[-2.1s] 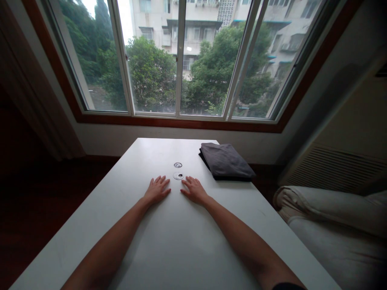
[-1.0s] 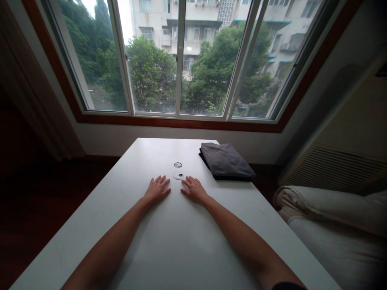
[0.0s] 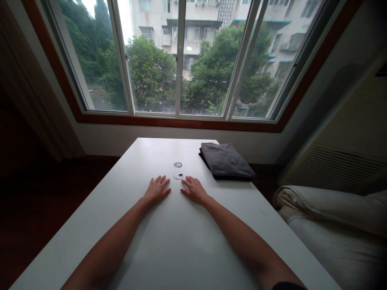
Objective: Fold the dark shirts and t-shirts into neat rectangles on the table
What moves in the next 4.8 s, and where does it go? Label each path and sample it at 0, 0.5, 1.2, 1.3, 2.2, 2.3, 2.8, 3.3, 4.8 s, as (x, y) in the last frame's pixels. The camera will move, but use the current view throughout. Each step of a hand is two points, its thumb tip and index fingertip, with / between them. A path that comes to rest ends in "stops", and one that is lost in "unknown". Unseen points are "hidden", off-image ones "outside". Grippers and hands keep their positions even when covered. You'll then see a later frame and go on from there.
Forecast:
grey trousers: (227, 160) (227, 160) (227, 160) (227, 160) (202, 161) (199, 161) (191, 183) (197, 201) (137, 184)
right hand: (181, 190)/(182, 181) (181, 190)/(182, 181) (195, 168)/(195, 168) (200, 161)/(202, 159) unknown

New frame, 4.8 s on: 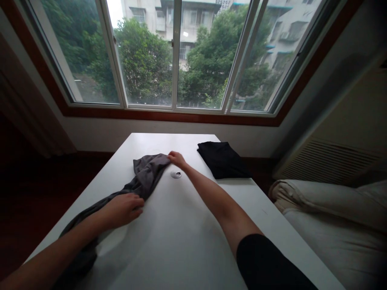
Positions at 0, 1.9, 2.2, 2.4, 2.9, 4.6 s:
grey trousers: (130, 189) (128, 152) (128, 152) (128, 152) (128, 152) hidden
black trousers: (223, 160) (145, 212) (108, 184) (121, 175) stops
navy blue trousers: hidden (223, 160) (223, 160) (223, 160) (230, 158) (103, 189)
left hand: (140, 211)/(141, 211) (103, 247)/(129, 230) (89, 192)/(97, 179) (118, 205)/(124, 194) (124, 187)/(126, 182) (84, 199)/(85, 194)
right hand: (169, 158)/(168, 159) (169, 160)/(171, 161) (166, 142)/(167, 142) (189, 150)/(190, 149) (214, 150)/(212, 149) (172, 148)/(172, 146)

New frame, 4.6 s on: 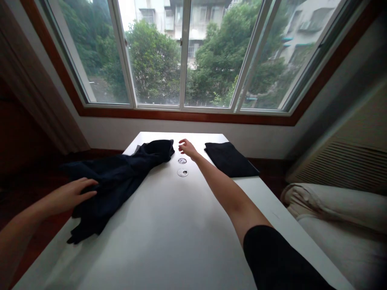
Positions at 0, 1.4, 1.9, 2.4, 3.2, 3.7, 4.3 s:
navy blue trousers: (115, 181) (180, 150) (180, 150) (180, 150) (180, 150) (180, 150) hidden
black trousers: (230, 160) (185, 196) (153, 226) (122, 177) (125, 190) stops
blue-grey trousers: hidden (233, 159) (233, 159) (233, 159) (225, 153) (193, 208) (164, 189)
left hand: (98, 191)/(99, 186) (182, 221)/(186, 195) unknown
right hand: (179, 146)/(179, 144) (205, 154)/(209, 149) (189, 169)/(191, 166) (188, 137)/(187, 137) (220, 153)/(217, 154) (211, 164)/(214, 160) (182, 158)/(181, 156)

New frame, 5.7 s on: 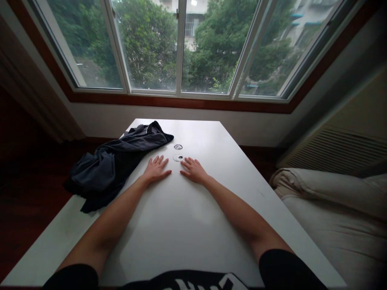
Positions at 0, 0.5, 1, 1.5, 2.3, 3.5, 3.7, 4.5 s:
blue-grey trousers: (115, 155) (115, 155) (115, 155) (115, 155) (115, 155) (113, 156) (114, 154) (170, 195)
left hand: (171, 171)/(168, 160) (171, 172)/(169, 160) (171, 172)/(169, 161) (171, 171)/(169, 161) (171, 172)/(169, 161) (129, 152)/(130, 151) (133, 148)/(134, 147) (166, 171)/(163, 164)

